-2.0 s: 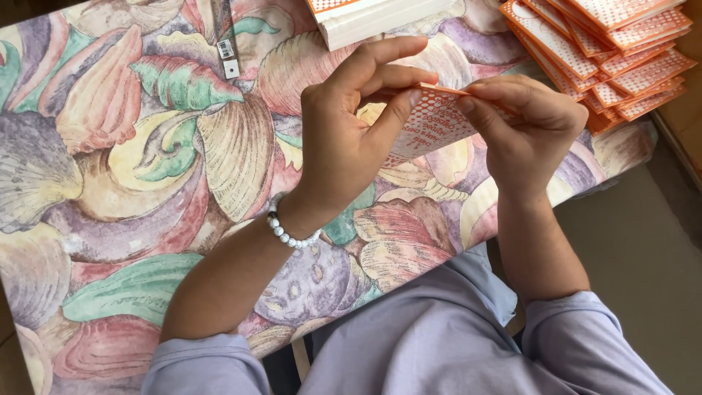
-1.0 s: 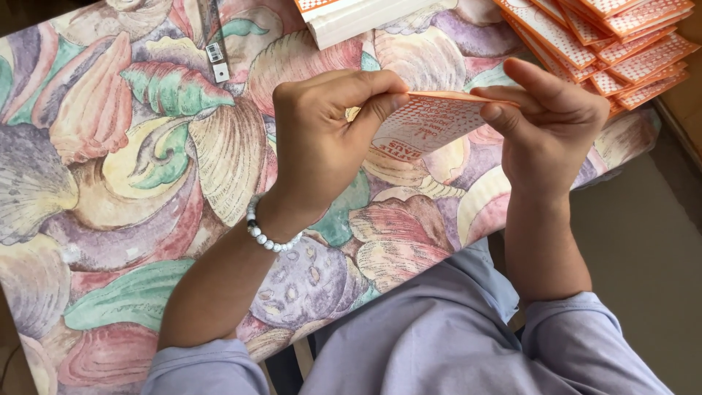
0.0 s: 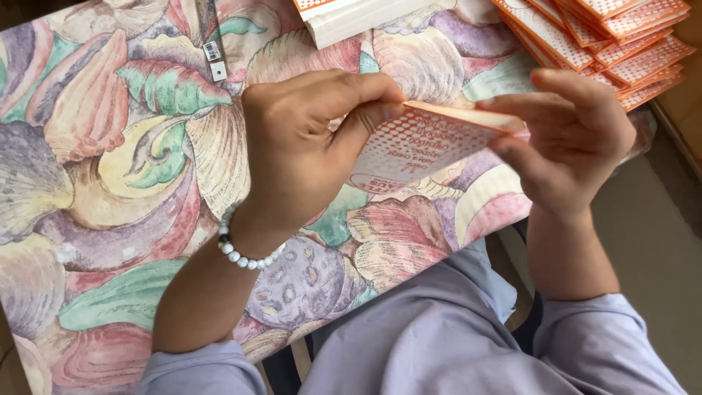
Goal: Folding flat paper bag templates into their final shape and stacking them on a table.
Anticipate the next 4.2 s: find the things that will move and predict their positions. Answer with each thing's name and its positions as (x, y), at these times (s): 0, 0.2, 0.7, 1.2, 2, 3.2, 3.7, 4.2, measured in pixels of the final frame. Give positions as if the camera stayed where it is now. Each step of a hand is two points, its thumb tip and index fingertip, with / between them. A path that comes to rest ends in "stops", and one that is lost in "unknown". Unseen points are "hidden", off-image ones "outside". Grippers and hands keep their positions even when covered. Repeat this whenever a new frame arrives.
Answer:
folded orange and white paper bag: (426, 143) (421, 138) (411, 157) (450, 183) (396, 125) (386, 150) stops
left hand: (397, 93)/(398, 94) (392, 88)/(393, 88) (386, 97)/(382, 93) (397, 106)/(397, 104) (335, 136)/(327, 131) (354, 190)/(357, 142) stops
right hand: (492, 136)/(526, 92) (492, 117)/(512, 86) (494, 121)/(511, 111) (499, 83)/(519, 77) (358, 162)/(368, 160) (386, 189)/(376, 184) (421, 177)/(412, 173) (365, 141)/(355, 120)

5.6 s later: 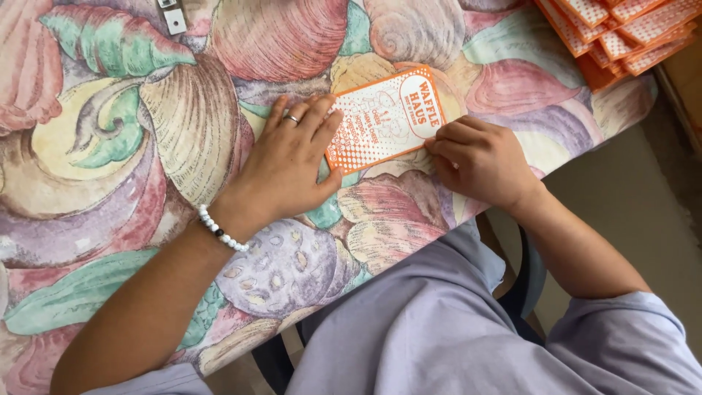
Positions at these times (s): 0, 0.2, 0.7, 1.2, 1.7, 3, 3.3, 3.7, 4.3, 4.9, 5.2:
folded orange and white paper bag: (382, 121) (378, 120) (378, 125) (378, 125) outside outside stops
left hand: (344, 168)/(342, 110) (340, 175)/(341, 115) (350, 150)/(347, 104) (363, 93)/(354, 95) outside outside outside outside outside outside outside
right hand: (434, 145)/(429, 150) (395, 127)/(372, 101) (423, 95)/(405, 80) (446, 79)/(431, 69) (506, 14)/(500, 13) outside outside outside outside outside outside

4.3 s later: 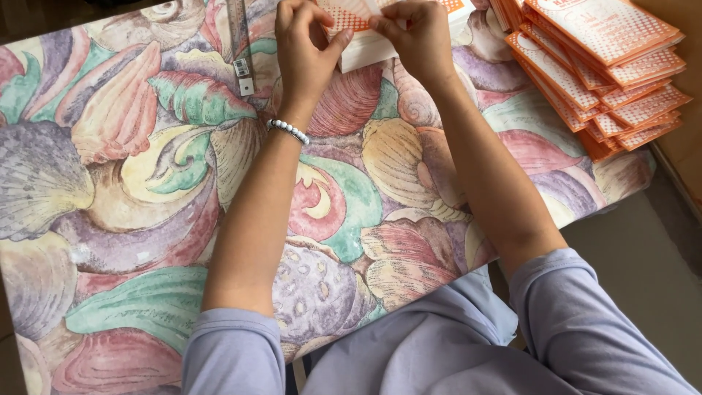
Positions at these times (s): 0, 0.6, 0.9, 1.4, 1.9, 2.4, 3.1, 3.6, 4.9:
flat printed paper bag templates: (371, 9) (368, 8) (361, 10) (400, 2) (473, 119) (466, 114) (466, 114) (470, 118) (474, 120)
left hand: (351, 29)/(328, 23) (354, 29)/(348, 23) (355, 25)/outside (357, 32)/(358, 26) (427, 114)/(395, 111) (392, 107)/(389, 92) (383, 111)/(383, 96) (385, 118)/(371, 99) (393, 123)/(391, 108)
right hand: (368, 17)/(397, 32) (366, 26)/(371, 25) (372, 17)/(387, 32) unknown

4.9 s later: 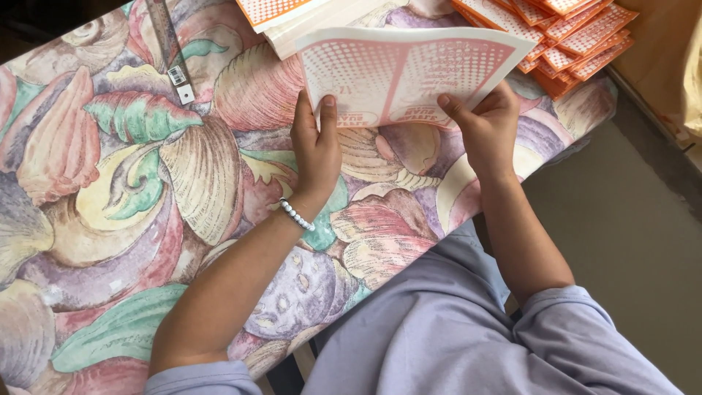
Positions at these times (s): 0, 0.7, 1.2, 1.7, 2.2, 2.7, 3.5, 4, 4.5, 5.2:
flat printed paper bag templates: (400, 80) (394, 82) (391, 82) (392, 80) (397, 173) (377, 178) (378, 174) (379, 174) (377, 176) (370, 180)
left hand: (329, 101)/(326, 87) (328, 99)/(330, 88) (328, 100)/(334, 96) (326, 101)/(334, 96) (271, 123)/(284, 116) (306, 142)/(310, 131) (309, 142)/(306, 137) (304, 137)/(307, 135) (304, 140)/(305, 137) (308, 138)/(295, 159)
right hand: (439, 96)/(464, 72) (405, 7)/(404, 3) (401, 20)/(402, 9) (406, 17)/(406, 27) (364, 112)/(362, 109) (348, 124)/(348, 123) (362, 117)/(356, 116) (364, 115)/(356, 115) (370, 119)/(361, 121) (354, 138)/(354, 134)

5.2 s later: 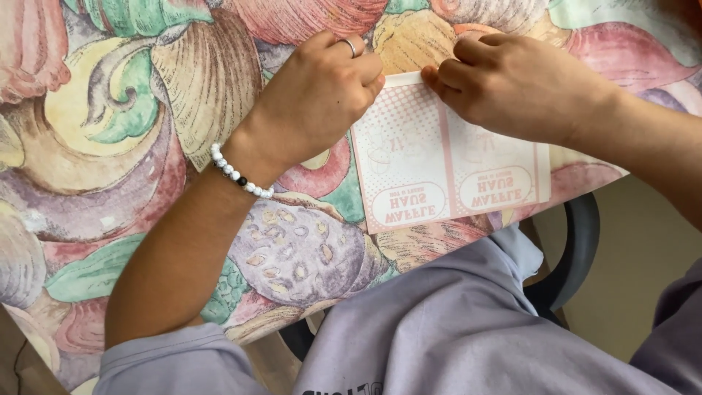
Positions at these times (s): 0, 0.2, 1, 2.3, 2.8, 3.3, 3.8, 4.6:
flat printed paper bag templates: (448, 148) (450, 147) (452, 142) (456, 141) (453, 141) (454, 141) (456, 137) (457, 144)
left hand: (375, 70)/(351, 99) (353, 69)/(343, 107) (358, 72)/(345, 106) (382, 110)/(412, 64) (390, 107)/(428, 59) (393, 105)/(440, 56) (405, 104)/(446, 53) (410, 97)/(427, 68)
right hand: (438, 80)/(440, 73) (441, 80)/(437, 72) (464, 71)/(412, 64) (521, 57)/(491, 49) (513, 61)/(476, 54) (519, 59)/(467, 54) (505, 56)/(499, 55) (544, 49)/(522, 41)

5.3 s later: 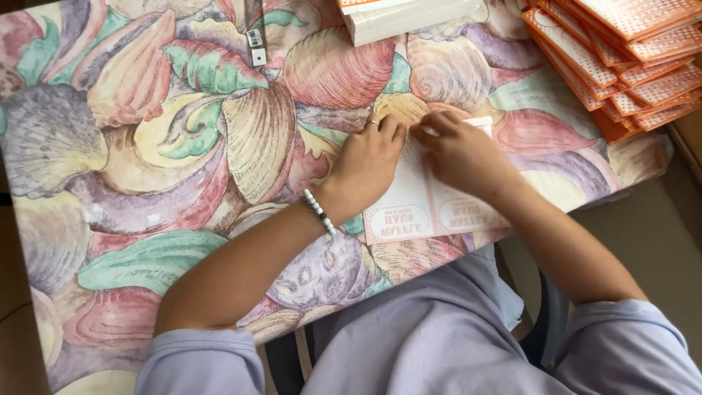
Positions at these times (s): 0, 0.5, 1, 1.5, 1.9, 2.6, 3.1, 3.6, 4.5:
flat printed paper bag templates: (428, 181) (430, 180) (450, 174) (485, 108) (488, 98) (458, 114) (422, 187) (413, 184) (412, 182)
left hand: (389, 149)/(397, 133) (426, 149)/(424, 119) (455, 155)/(461, 134) (430, 111)/(421, 118) (425, 112)/(427, 104) (424, 115)/(426, 114) (354, 129)/(348, 116) (363, 150)/(357, 123) (364, 150)/(359, 105)
right hand: (431, 148)/(415, 142) (488, 138)/(481, 136) (586, 105)/(546, 84) (553, 141)/(540, 67) (542, 102)/(597, 49) (421, 35)/(424, 39) (372, 103)/(373, 102) (361, 116)/(364, 113) (380, 117)/(364, 122)

